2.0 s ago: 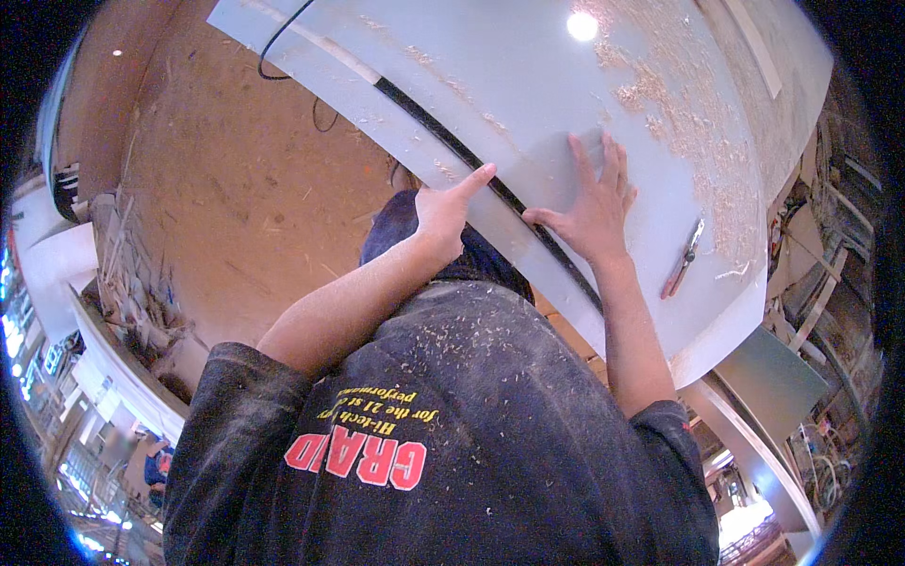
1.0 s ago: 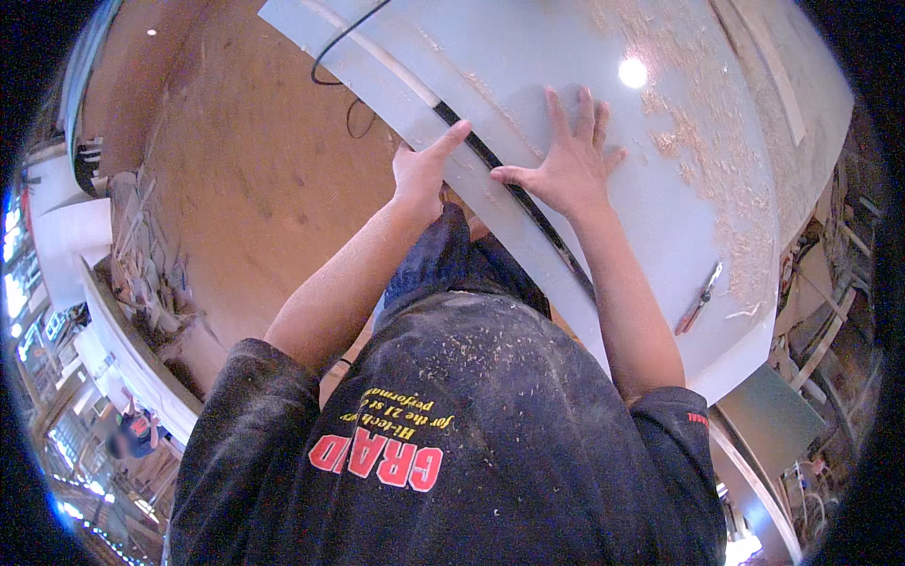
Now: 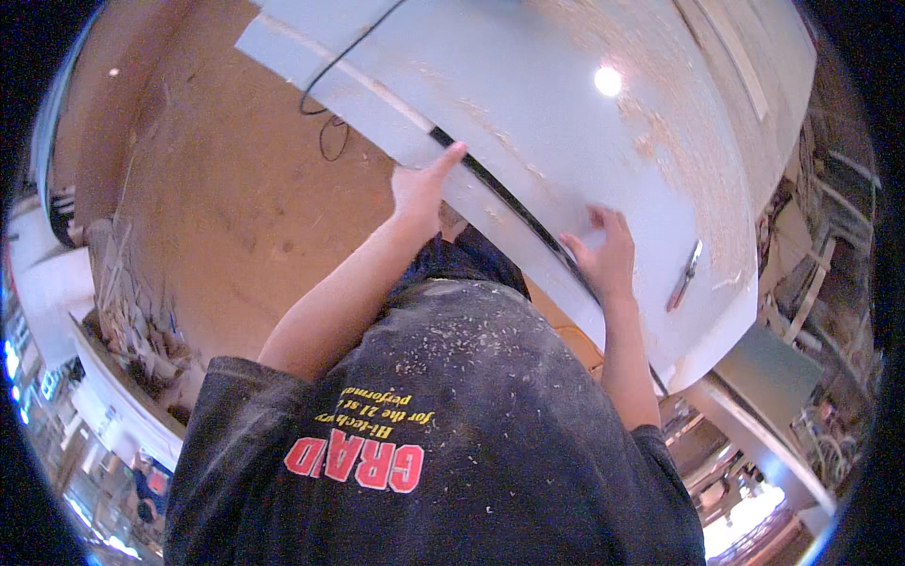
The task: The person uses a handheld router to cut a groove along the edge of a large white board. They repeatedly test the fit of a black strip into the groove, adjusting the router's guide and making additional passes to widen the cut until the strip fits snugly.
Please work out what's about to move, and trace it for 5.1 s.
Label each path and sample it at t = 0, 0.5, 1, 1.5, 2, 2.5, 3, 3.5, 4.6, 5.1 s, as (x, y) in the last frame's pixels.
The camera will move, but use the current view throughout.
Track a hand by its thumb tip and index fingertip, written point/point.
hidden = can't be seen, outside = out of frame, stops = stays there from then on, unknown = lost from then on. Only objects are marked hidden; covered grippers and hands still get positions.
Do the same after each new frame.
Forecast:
long black strip: (544, 235) (568, 263) (586, 251) (694, 184) (686, 166) (681, 224) stops
handheld router with edge guide: hidden hidden outside outside outside outside outside hidden outside (115, 298)
left hand: (465, 150)/(440, 147) (391, 131)/(426, 127) (409, 139)/(413, 135) (441, 144)/(358, 149) (415, 157)/(343, 155) (269, 237)/(265, 240) (289, 227)/(289, 234) (231, 193)/(233, 196) (168, 90)/(172, 90) outside
right hand: (563, 240)/(592, 209) (588, 297)/(599, 289) (615, 323)/(623, 312) (668, 266)/(684, 254) (660, 244)/(681, 227) (496, 211)/(510, 194) (437, 82)/(450, 72) (315, 25)/(337, 20) outside (98, 272)/(155, 299)

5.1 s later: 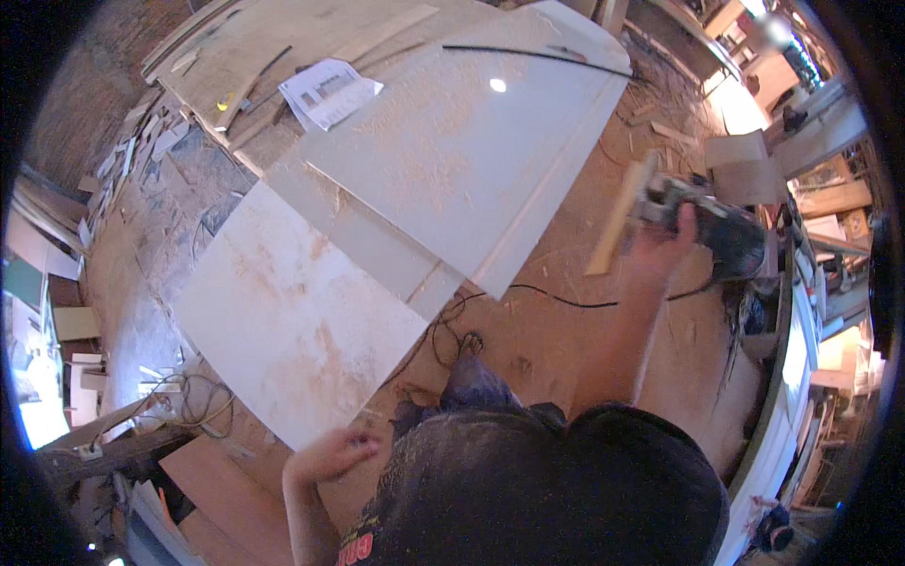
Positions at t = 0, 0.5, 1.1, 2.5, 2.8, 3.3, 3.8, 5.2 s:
handheld router with edge guide: (696, 222) (724, 294) (671, 304) (508, 297) (481, 307) (478, 294) (494, 282) (574, 144)
left hand: (378, 450)/(377, 444) (545, 268)/(545, 244) (667, 311)/(683, 264) (439, 193)/(422, 166) (438, 194)/(422, 166) stops
right hand: (690, 207)/(683, 188) (682, 276)/(716, 268) (618, 299)/(646, 276) (457, 297)/(488, 269) (457, 298)/(480, 275) (444, 297)/(484, 259) (462, 280)/(495, 251) (548, 143)/(564, 139)

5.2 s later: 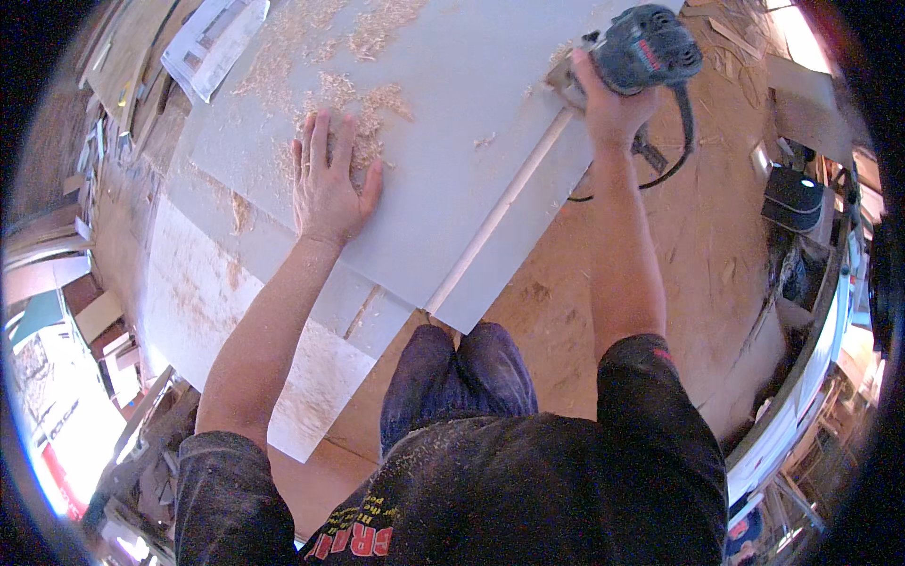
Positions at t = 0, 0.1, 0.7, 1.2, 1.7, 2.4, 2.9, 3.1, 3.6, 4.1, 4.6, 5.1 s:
handheld router with edge guide: (629, 59) (614, 87) (535, 190) (654, 9) outside (602, 75) outside outside (652, 7) outside outside outside
left hand: (374, 161)/(350, 113) (376, 162)/(350, 115) (375, 156)/(352, 112) (359, 184)/(341, 129) (362, 183)/(342, 127) (358, 181)/(340, 130) (356, 162)/(339, 117) (469, 4)/outside outside outside outside outside
right hand: (576, 52)/(609, 45) (557, 81)/(586, 74) (472, 189)/(514, 155) outside outside (557, 74)/(580, 58) outside outside outside outside outside outside

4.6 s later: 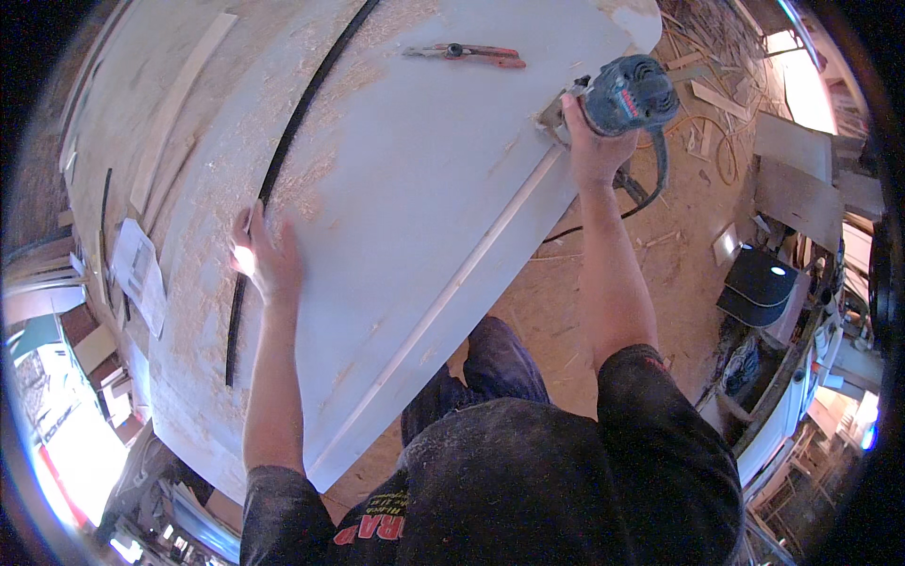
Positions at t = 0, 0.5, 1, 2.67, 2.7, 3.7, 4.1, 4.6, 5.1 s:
long black strip: (286, 143) (287, 123) stops
handheld router with edge guide: (615, 102) (629, 86) (481, 252) (671, 34) (671, 34) (729, 197) (707, 316) (615, 396) (595, 282)
left hand: (288, 217)/(259, 201) (333, 238)/(301, 206) (334, 230)/(302, 202) (322, 261)/(294, 223) (322, 261)/(294, 223) (313, 242)/(307, 222) (655, 431)/(662, 388) (604, 488)/(570, 489) (494, 430)/(447, 442)
right hand: (566, 97)/(604, 88) (583, 80)/(616, 72) (454, 240)/(462, 223) (636, 22)/(666, 22) (637, 22)/(667, 22) (697, 186)/(727, 177) (648, 333)/(687, 285) (559, 378)/(555, 305) (567, 341)/(554, 261)

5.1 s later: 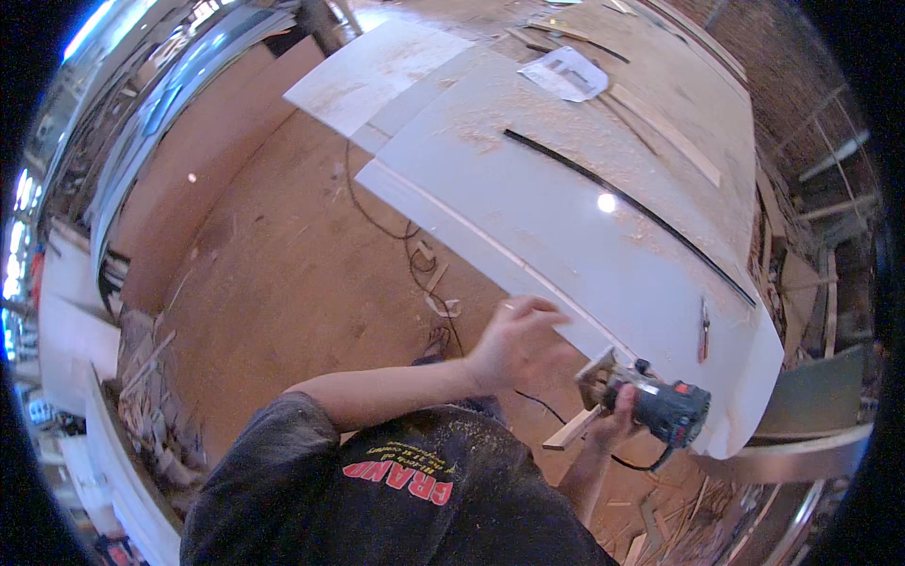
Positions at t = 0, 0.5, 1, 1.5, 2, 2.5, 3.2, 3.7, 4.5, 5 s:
long black strip: (643, 209) (643, 209) (643, 209) (643, 209) (643, 209) (643, 209) (650, 252) (672, 292) (658, 458) (615, 494)
handheld router with edge guide: (651, 402) (688, 406) (598, 277) (535, 91) (532, 85) (540, 92) (536, 99) stops
left hand: (564, 355)/(566, 319) (322, 409)/(317, 403) (298, 323)/(295, 323) (286, 333)/(284, 332) (264, 294)/(262, 298) (270, 242)/(270, 245) (281, 241)/(280, 241) (292, 243)/(292, 244) (290, 312)/(291, 307) (474, 345)/(487, 326)
right hand: (628, 391)/(655, 376) (700, 389)/(700, 375) (649, 268)/(663, 240) (563, 74)/(564, 59) (545, 81)/(547, 74) (529, 89)/(567, 96) (546, 164)/(554, 161) (590, 222)/(593, 232) (577, 435)/(572, 432) (592, 507)/(594, 500)

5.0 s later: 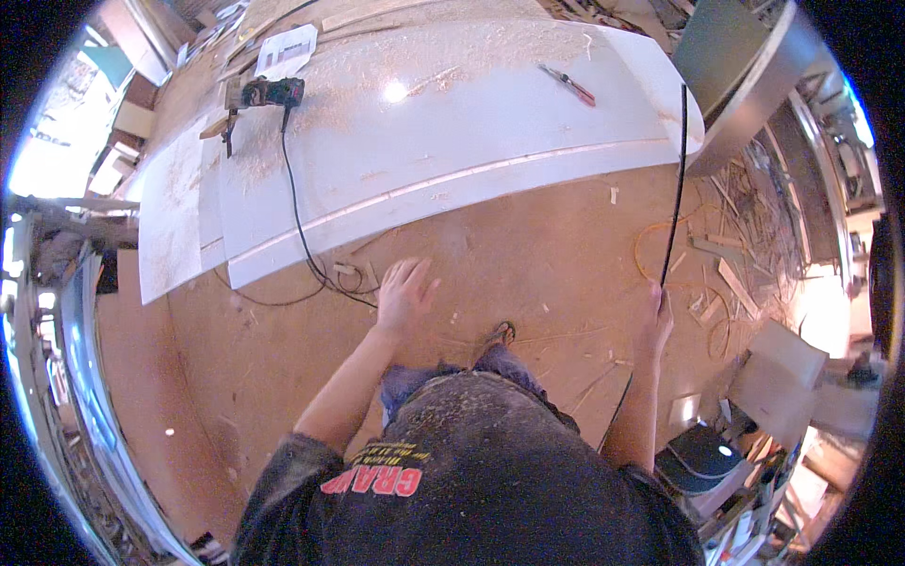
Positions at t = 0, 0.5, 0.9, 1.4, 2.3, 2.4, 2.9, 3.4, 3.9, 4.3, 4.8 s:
long black strip: (667, 262) (668, 228) (598, 155) (537, 142) (512, 147) (512, 147) (534, 146) (545, 141) (544, 144) (560, 145) (570, 151)
left hand: (434, 283)/(427, 261) (534, 196)/(518, 154) (551, 223)/(538, 223) (379, 240)/(399, 250) (398, 199)/(393, 217) (398, 199)/(394, 220) (419, 193)/(402, 224) (446, 187)/(429, 215) (444, 186)/(429, 211) (438, 192)/(426, 220) (477, 188)/(464, 211)
right hand: (655, 285)/(651, 280) (673, 251)/(674, 244) (623, 179)/(614, 163) (550, 171)/(531, 162) (561, 170)/(538, 160) (559, 170)/(536, 160) (577, 172)/(557, 162) (590, 161)/(571, 153) (587, 166)/(566, 157) stops

